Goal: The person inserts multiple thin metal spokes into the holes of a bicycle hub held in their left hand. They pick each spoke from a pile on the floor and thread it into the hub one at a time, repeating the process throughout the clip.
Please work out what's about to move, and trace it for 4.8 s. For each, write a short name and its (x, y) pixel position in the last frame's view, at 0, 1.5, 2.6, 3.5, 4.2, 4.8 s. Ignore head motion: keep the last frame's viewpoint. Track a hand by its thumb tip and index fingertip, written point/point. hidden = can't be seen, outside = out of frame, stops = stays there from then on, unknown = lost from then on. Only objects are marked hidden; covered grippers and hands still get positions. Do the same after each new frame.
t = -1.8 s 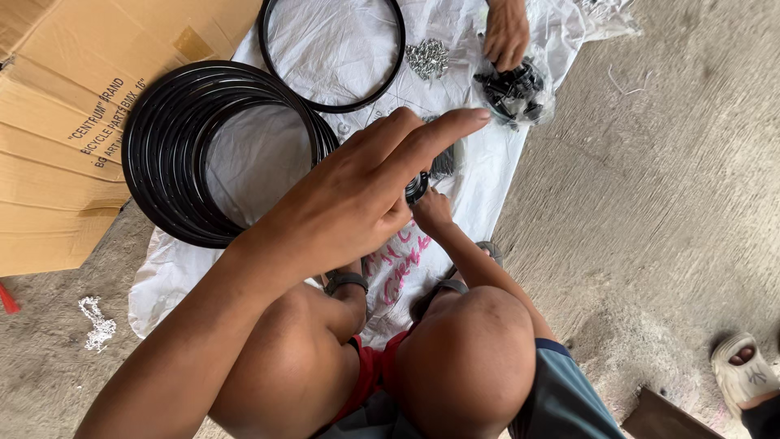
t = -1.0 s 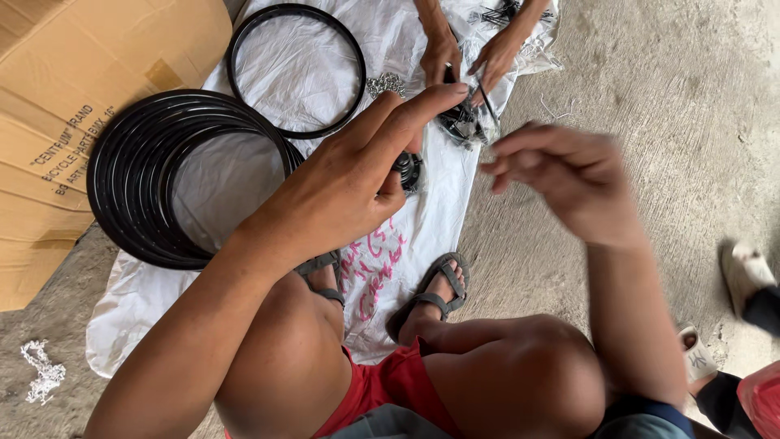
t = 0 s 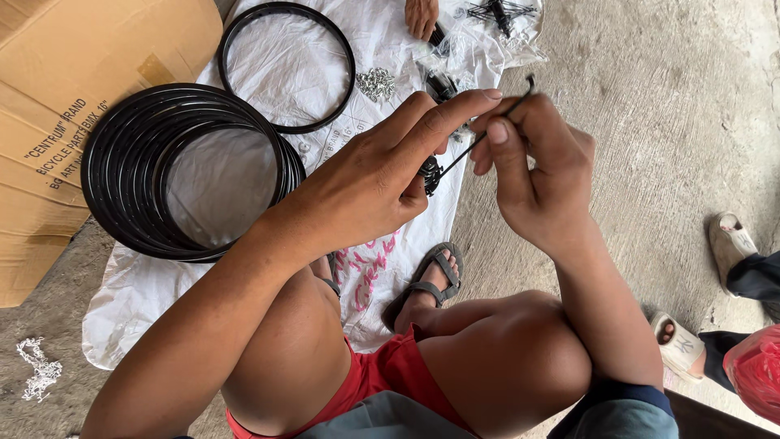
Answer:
black bicycle hub: (428, 176) (411, 159) (400, 155) (407, 162) (424, 170) (426, 203)
left hand: (413, 183)/(489, 93) (401, 168)/(454, 70) (393, 166)/(436, 68) (408, 164)/(432, 59) (401, 201)/(392, 175) (406, 221)/(406, 201)
right hand: (495, 118)/(489, 129) (435, 177)/(441, 166) (426, 192)/(407, 121) (423, 188)/(425, 175) (442, 199)/(441, 186) (449, 225)/(443, 220)

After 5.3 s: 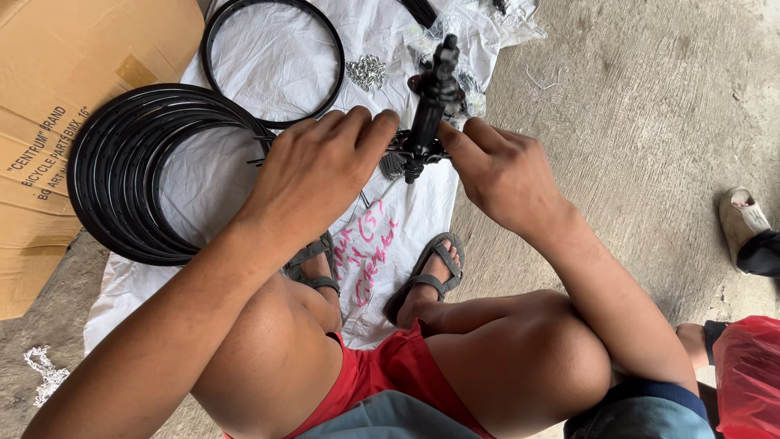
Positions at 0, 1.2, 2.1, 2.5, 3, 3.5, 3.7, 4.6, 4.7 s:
black bicycle hub: (428, 116) (330, 136) (296, 144) (300, 145) (295, 149) (293, 137) (304, 133) (412, 185) (414, 187)
small bunch of black spokes: hidden hidden (338, 113) (338, 113) (331, 97) (324, 111) (336, 96) (517, 127) (529, 133)
left hand: (360, 146)/(382, 115) (337, 160)/(343, 115) (303, 160)/(307, 121) (308, 165)/(308, 124) (306, 169)/(305, 128) (304, 158)/(299, 107) (314, 156)/(309, 97) (418, 213)/(434, 158) (420, 217)/(439, 162)
right hand: (460, 152)/(446, 127) (435, 151)/(432, 148) (371, 191)/(378, 191) (365, 179)/(373, 178) (358, 166)/(365, 164) (358, 172)/(362, 169) (370, 149)/(369, 152) (481, 153)/(494, 136) (496, 160)/(511, 141)

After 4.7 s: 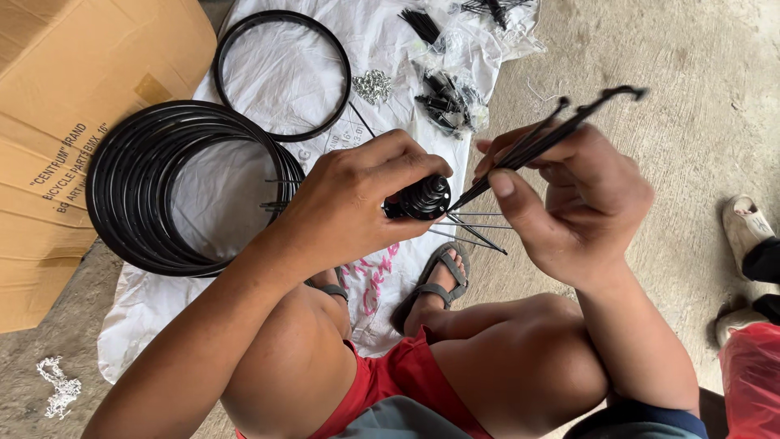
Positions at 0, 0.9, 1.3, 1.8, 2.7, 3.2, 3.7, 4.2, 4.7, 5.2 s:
black bicycle hub: (423, 198) (428, 200) (431, 209) (432, 212) (434, 219) (434, 223) (432, 225) (429, 218) (424, 210) (419, 203)
small bunch of black spokes: (534, 145) (520, 168) (516, 166) (517, 166) (526, 160) (527, 153) (522, 159) (510, 143) (499, 133) (496, 125)
left hand: (429, 227)/(447, 173) (429, 224)/(449, 178) (429, 231)/(460, 187) (428, 233)/(459, 193) (432, 242)/(462, 198) (429, 252)/(472, 200) (424, 254)/(468, 200) (430, 249)/(466, 193) (426, 239)/(455, 181) (418, 230)/(447, 176)
right hand: (503, 172)/(517, 154) (484, 193)/(503, 172) (488, 197)/(499, 170) (488, 197)/(489, 173) (500, 189)/(498, 172) (503, 182)/(508, 168) (501, 187)/(500, 173) (495, 173)/(493, 161) (483, 160)/(494, 148) (481, 157)/(492, 132)

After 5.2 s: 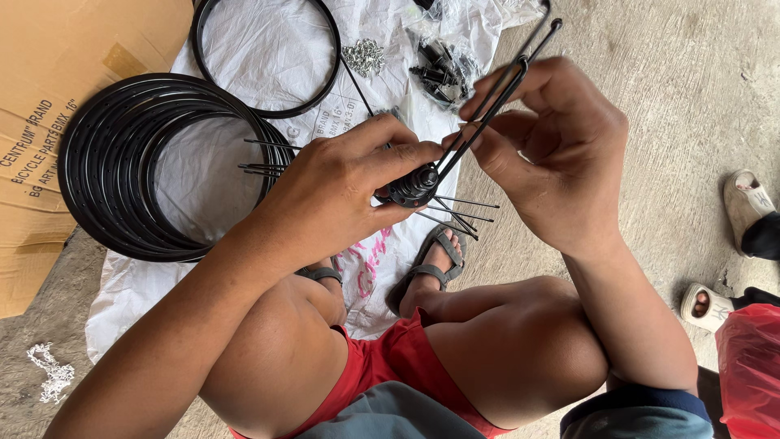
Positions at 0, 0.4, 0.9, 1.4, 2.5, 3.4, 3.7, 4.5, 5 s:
black bicycle hub: (412, 184) (411, 182) (408, 182) (401, 185) (392, 174) (322, 152) (310, 184) (381, 154) (346, 168)
small bunch of black spokes: (495, 98) (500, 94) (491, 104) (469, 123) hidden hidden hidden hidden hidden
single black spoke: hidden hidden hidden hidden hidden hidden hidden (503, 154) (408, 98)
left hand: (412, 212)/(441, 154) (411, 210)/(439, 149) (409, 209)/(438, 151) (410, 219)/(430, 158) (399, 207)/(425, 146) (321, 200)/(326, 147) (313, 208)/(332, 168) (394, 185)/(411, 94) (357, 199)/(366, 100)
right hand: (478, 134)/(491, 106) (473, 127)/(503, 103) (465, 143)/(475, 117) (455, 166)/(447, 128) (437, 145)/(447, 114) (355, 173)/(372, 164) (360, 172)/(365, 167) (512, 66)/(510, 16) (391, 161)/(378, 153)

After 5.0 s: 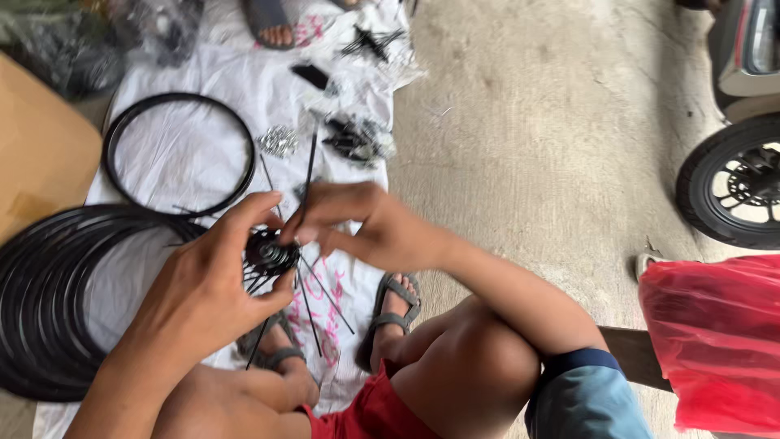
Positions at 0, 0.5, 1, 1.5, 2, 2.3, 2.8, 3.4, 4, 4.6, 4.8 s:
black bicycle hub: (269, 252) (297, 243) (295, 249) (257, 249) (213, 259) (215, 259) (222, 260) (242, 266) (268, 260) (285, 247) (289, 243)
single black spoke: (308, 179) (344, 169) (312, 190) hidden hidden hidden hidden hidden hidden hidden hidden
pair of black spokes: hidden hidden hidden hidden hidden hidden hidden hidden hidden (362, 171) (373, 148)
left hand: (290, 276)/(271, 191) (316, 269)/(295, 166) (313, 280)/(293, 171) (280, 275)/(245, 201) (237, 285)/(240, 237) (233, 288)/(236, 255) (237, 289)/(241, 251) (257, 290)/(257, 275) (276, 288)/(272, 230) (292, 273)/(295, 217) (297, 269)/(301, 209)
right hand: (308, 236)/(295, 232) (328, 226)/(319, 215) (324, 243)/(312, 226) (328, 186)/(304, 170) (359, 205)/(358, 197) (341, 209)/(354, 199) (345, 206)/(335, 204) (342, 213)/(343, 209) (342, 208)/(342, 208) (355, 168)/(356, 172) (379, 156)/(376, 131)

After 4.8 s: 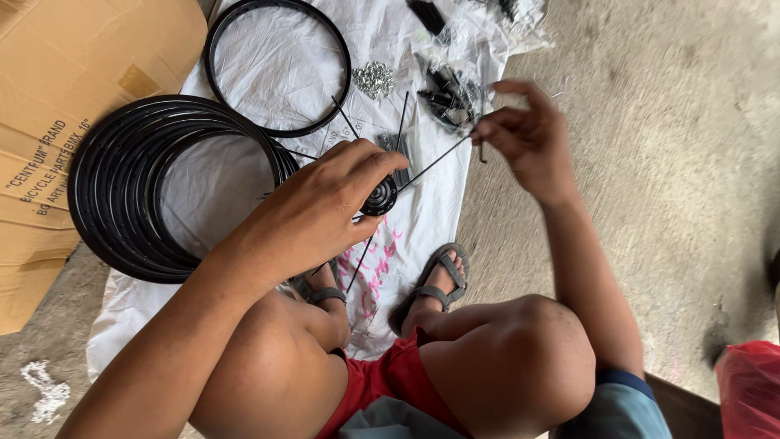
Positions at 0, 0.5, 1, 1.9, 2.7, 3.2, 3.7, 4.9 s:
black bicycle hub: (377, 194) (396, 204) (413, 227) (414, 241) (393, 223) (315, 212) (329, 197) (333, 209)
pair of black spokes: (481, 116) (562, 151) (488, 204) (475, 191) hidden hidden hidden hidden
left hand: (375, 222)/(400, 163) (392, 230)/(445, 149) (395, 246)/(468, 145) (390, 253)/(479, 167) (367, 230)/(439, 158) (305, 248)/(330, 222) (331, 220)/(353, 165) (324, 239)/(342, 220)
right hand: (485, 127)/(491, 99) (547, 161)/(547, 139) (480, 217)/(474, 203) (474, 202)/(471, 199) (463, 164)/(452, 160) (420, 163)/(409, 158) (403, 169)/(405, 165) (404, 160)/(395, 147)

